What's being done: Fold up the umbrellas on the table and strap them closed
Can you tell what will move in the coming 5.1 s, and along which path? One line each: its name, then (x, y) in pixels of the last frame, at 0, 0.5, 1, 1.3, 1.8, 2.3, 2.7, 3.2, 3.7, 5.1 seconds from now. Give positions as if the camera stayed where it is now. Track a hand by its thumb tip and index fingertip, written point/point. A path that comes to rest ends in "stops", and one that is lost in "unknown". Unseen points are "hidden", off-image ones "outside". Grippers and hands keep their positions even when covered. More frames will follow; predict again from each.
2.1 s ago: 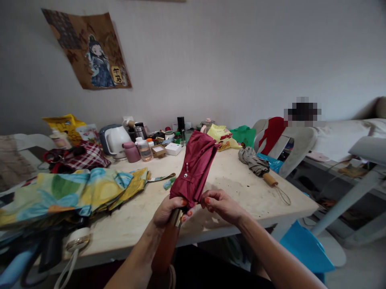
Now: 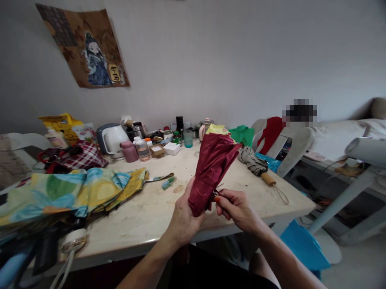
burgundy folding umbrella: (209, 178) (207, 179) (209, 180) (212, 178) (212, 179) (243, 159) (237, 162) (236, 161) (232, 160) (258, 160)
yellow and blue floral umbrella: (75, 195) (75, 195) (75, 195) (75, 195) (75, 195) (75, 195) (75, 195) (68, 197) (153, 159) (195, 162)
left hand: (203, 209)/(200, 179) (199, 211)/(197, 179) (197, 209)/(194, 176) (198, 211)/(196, 179) (221, 208)/(203, 176) (198, 209)/(201, 191) (164, 199)/(168, 188) (88, 225)/(81, 219) (102, 171)/(102, 160) (287, 230)/(246, 214)
right hand: (214, 197)/(217, 209) (214, 197)/(214, 211) (216, 197)/(215, 210) (215, 198)/(219, 211) (206, 190)/(213, 177) (238, 164)/(241, 152) (236, 166)/(239, 160) (234, 165)/(237, 159) (228, 165)/(232, 153) (204, 142)/(206, 146)

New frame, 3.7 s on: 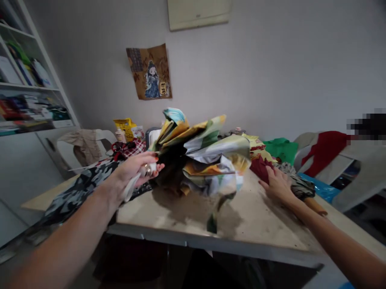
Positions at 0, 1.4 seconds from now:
burgundy folding umbrella: (265, 173) (298, 170)
yellow and blue floral umbrella: (196, 157) (247, 160)
left hand: (158, 160)/(158, 153) (327, 238)/(281, 214)
right hand: (260, 179)/(266, 166) (239, 149)/(240, 154)

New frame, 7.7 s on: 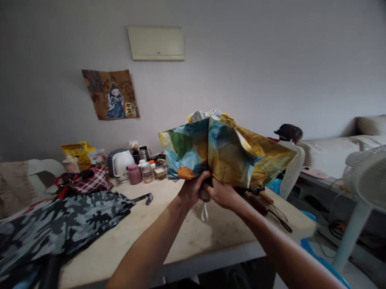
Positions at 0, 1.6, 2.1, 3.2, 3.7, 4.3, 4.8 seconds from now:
yellow and blue floral umbrella: (217, 153) (192, 161) (184, 167) (172, 174) (193, 172) (186, 169) (180, 165)
left hand: (214, 173)/(209, 169) (202, 180)/(201, 180) (194, 187)/(187, 192) (177, 192)/(170, 196) (200, 196)/(201, 198) (181, 192)/(176, 194) (173, 187)/(166, 195)
right hand: (204, 186)/(206, 187) (207, 193)/(201, 185) (214, 181)/(216, 158) (268, 157)/(266, 167) (201, 187)/(204, 189) (222, 179)/(222, 177) (202, 195)/(200, 187)

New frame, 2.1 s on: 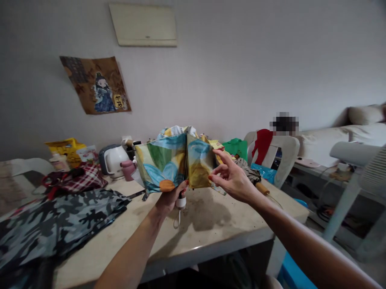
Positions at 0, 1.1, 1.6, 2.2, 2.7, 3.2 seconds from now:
yellow and blue floral umbrella: (180, 162) (167, 170) (189, 167) (181, 164) (175, 160) (165, 163)
left hand: (191, 182)/(184, 188) (173, 188)/(166, 193) (197, 191)/(198, 193) (177, 188)/(172, 190) (168, 183)/(162, 192) (149, 188)/(144, 194)
right hand: (211, 175)/(213, 151) (268, 148)/(266, 159) (198, 182)/(201, 184) (219, 173)/(219, 171) (199, 190)/(197, 181) (240, 178)/(231, 168)

